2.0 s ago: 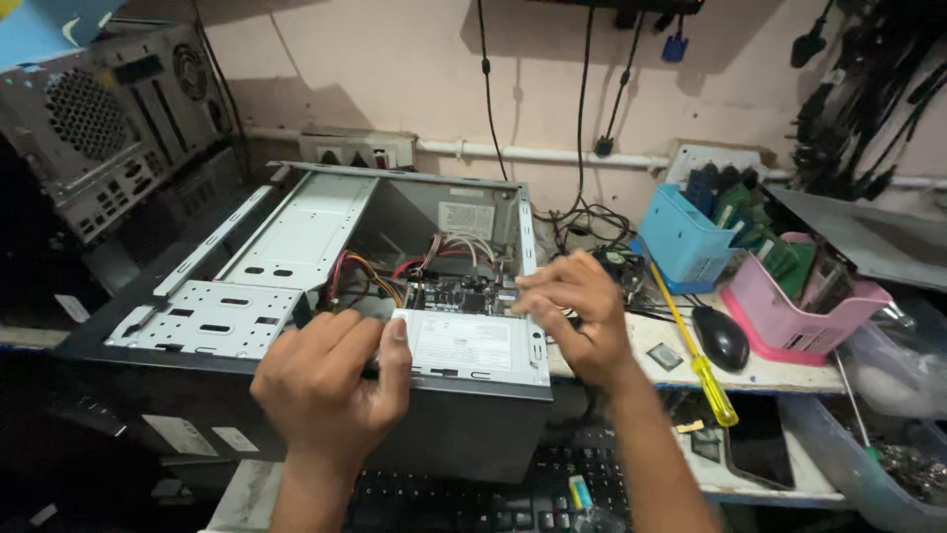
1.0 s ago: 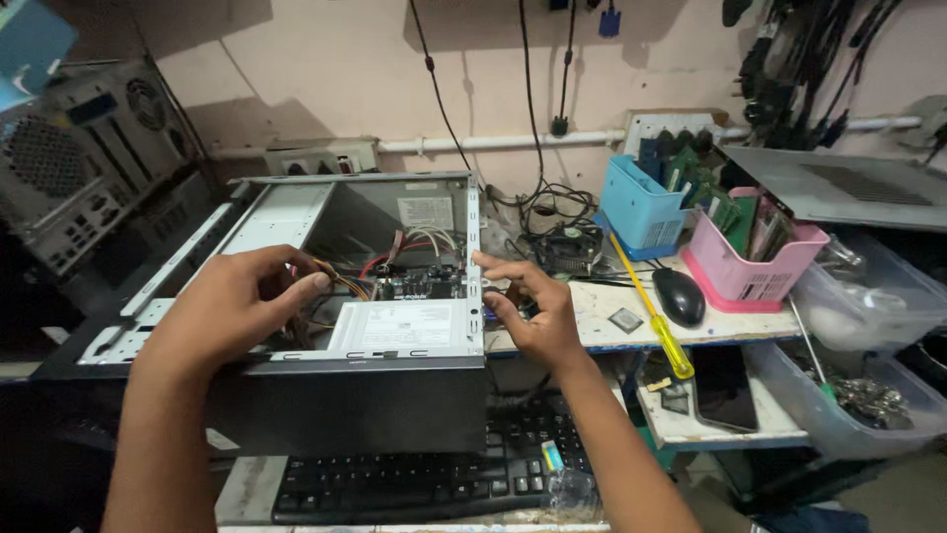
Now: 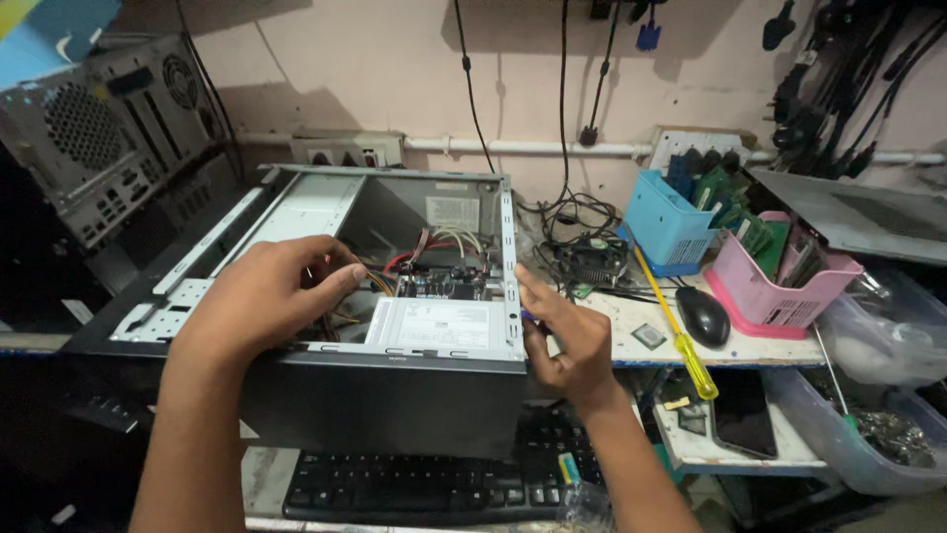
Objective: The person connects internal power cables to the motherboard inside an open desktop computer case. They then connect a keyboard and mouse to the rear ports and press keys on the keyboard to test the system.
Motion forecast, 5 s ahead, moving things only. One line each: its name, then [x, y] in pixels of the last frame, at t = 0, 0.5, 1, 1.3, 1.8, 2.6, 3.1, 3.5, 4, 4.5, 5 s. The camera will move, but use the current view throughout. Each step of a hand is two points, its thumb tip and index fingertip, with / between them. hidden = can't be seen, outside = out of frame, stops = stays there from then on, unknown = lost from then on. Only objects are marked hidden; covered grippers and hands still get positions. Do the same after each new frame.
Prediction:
small silver USB stick: hidden hidden hidden hidden [594, 303] [598, 290] [589, 302] [594, 300] [566, 295] [539, 311] [533, 313]
right hand: [531, 317]/[524, 292] [534, 325]/[518, 291] [555, 306]/[539, 290] [584, 287]/[581, 276] [571, 299]/[571, 289] [610, 294]/[596, 276] [589, 318]/[578, 291] [592, 305]/[582, 285] [566, 293]/[564, 281] [540, 317]/[550, 310] [539, 318]/[550, 314]

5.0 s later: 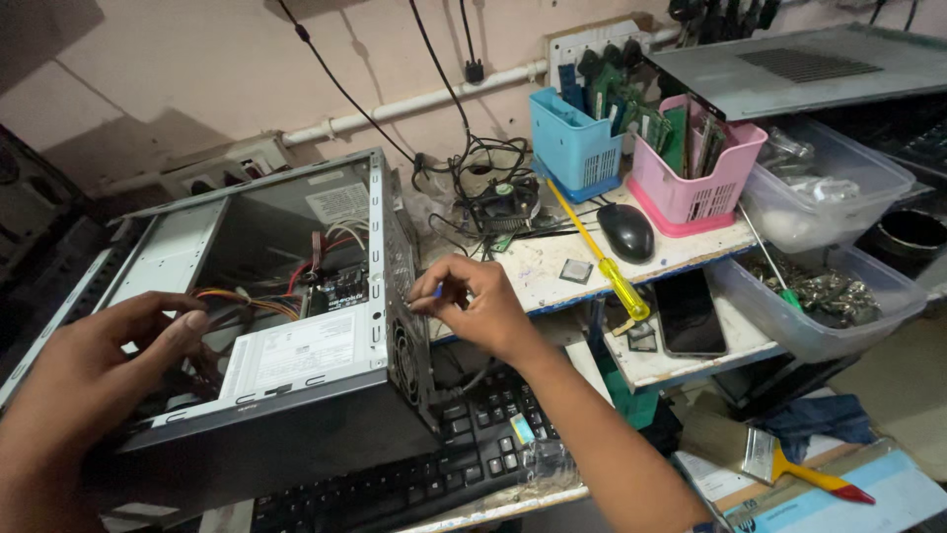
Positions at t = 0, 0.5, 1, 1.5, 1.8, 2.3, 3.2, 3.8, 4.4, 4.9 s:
left hand: [197, 322]/[197, 320] [198, 322]/[194, 317] [205, 319]/[194, 320] [141, 317]/[130, 329] [222, 374]/[228, 367] [215, 380]/[227, 376] [214, 379]/[230, 372] [212, 377]/[226, 371] [221, 376]/[234, 374] [218, 383]/[238, 374]
right hand: [423, 301]/[431, 295] [418, 299]/[425, 291] [422, 299]/[421, 285] [408, 300]/[409, 288] [407, 302]/[407, 290] [405, 305]/[408, 293] [408, 303]/[407, 290] [413, 309]/[416, 295] [412, 298]/[409, 286] [407, 305]/[407, 293]

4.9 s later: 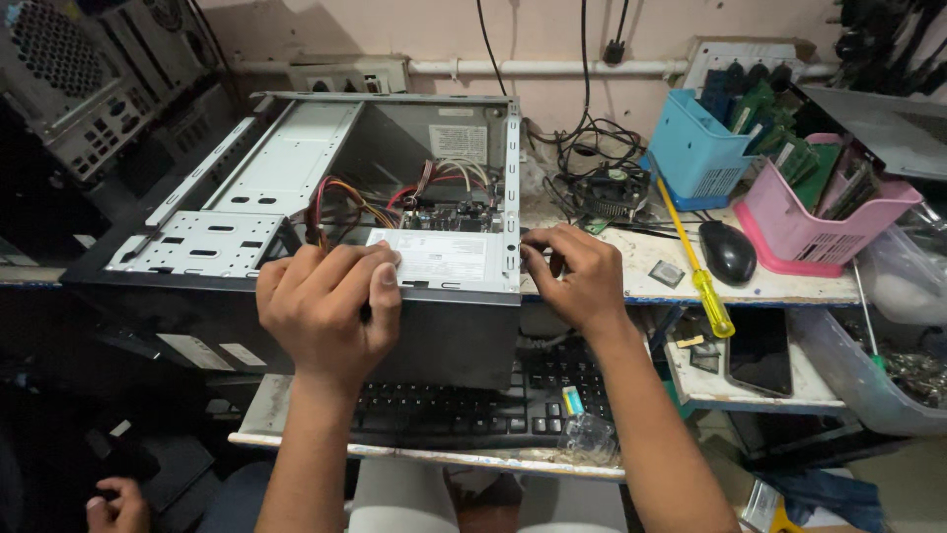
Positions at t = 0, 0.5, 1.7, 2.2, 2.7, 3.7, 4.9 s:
small silver USB stick: [525, 243] [525, 245] [618, 236] [639, 227] [614, 250] stops
left hand: [389, 259]/[392, 259] [389, 254]/[392, 258] [390, 316]/[371, 292] [412, 394]/[404, 389] [411, 388]/[390, 381] stops
right hand: [525, 251]/[528, 240] [525, 253]/[529, 240] [620, 230]/[618, 234] [630, 228]/[629, 230] [612, 254]/[617, 245] [604, 255]/[614, 250] [602, 256]/[609, 247]

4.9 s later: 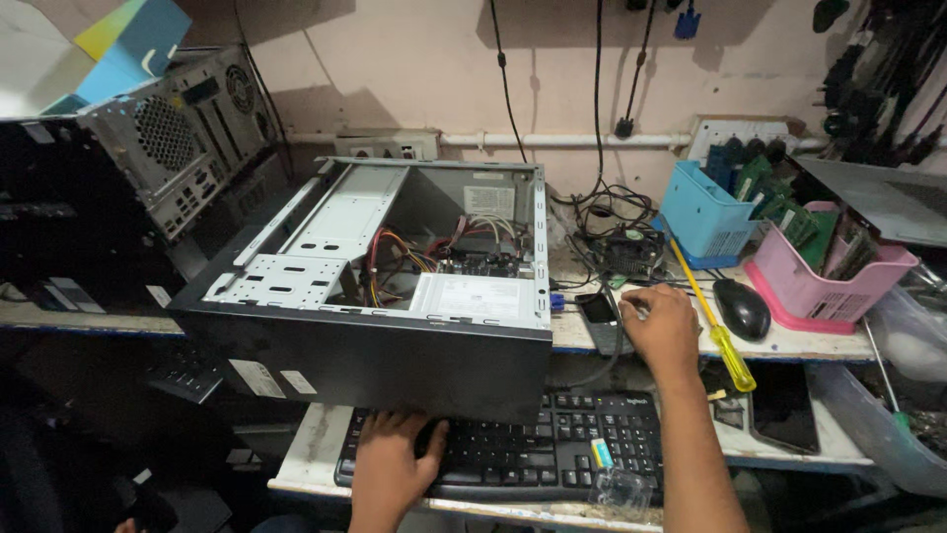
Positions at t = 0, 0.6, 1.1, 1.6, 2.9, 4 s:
small silver USB stick: [636, 305] [645, 297] [645, 299] [645, 302] [645, 303] [666, 286]
right hand: [621, 307]/[628, 299] [633, 295]/[637, 289] [635, 301]/[636, 291] [631, 300]/[632, 291] [636, 300]/[631, 288] [666, 292]/[656, 281]

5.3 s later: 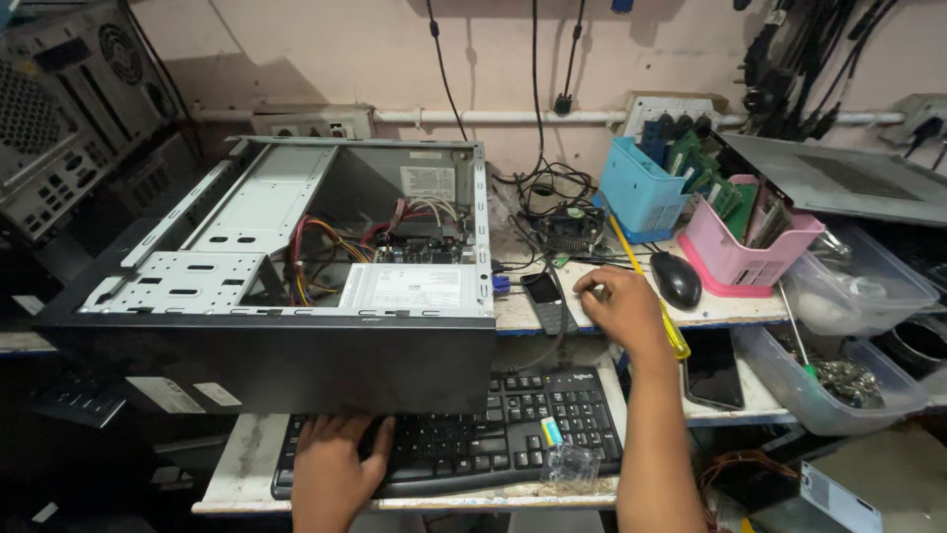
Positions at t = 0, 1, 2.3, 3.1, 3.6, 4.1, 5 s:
small silver USB stick: [596, 292] [624, 290] [593, 281] [592, 289] [588, 289] [604, 279] [600, 287]
right hand: [583, 298]/[579, 290] [616, 299]/[611, 282] [586, 284]/[583, 268] [582, 291]/[579, 274] [581, 295]/[578, 281] [610, 284]/[593, 263] [591, 296]/[590, 278]

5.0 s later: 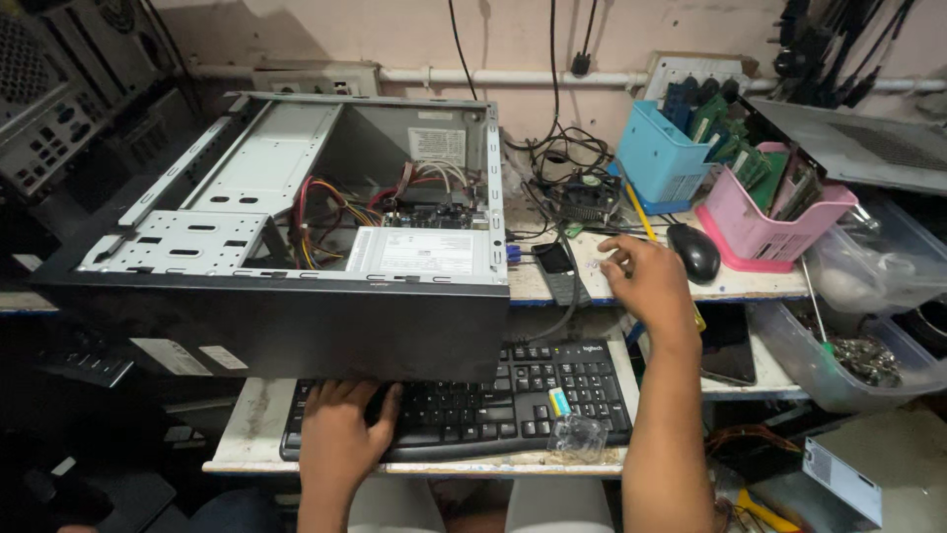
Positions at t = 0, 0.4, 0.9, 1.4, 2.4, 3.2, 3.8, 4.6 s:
clear plastic clamshell case: [579, 437] [579, 437] [579, 437] [579, 437] [579, 437] [573, 425] [637, 293] [595, 274]
small silver USB stick: [613, 258] [608, 249] [603, 256] [600, 255] [592, 252] hidden hidden hidden
right hand: [603, 266]/[603, 248] [609, 255]/[601, 236] [599, 261]/[596, 247] [592, 260]/[594, 246] [590, 249]/[598, 252] [557, 453]/[556, 403] [634, 312]/[620, 296] [531, 405]/[538, 393]

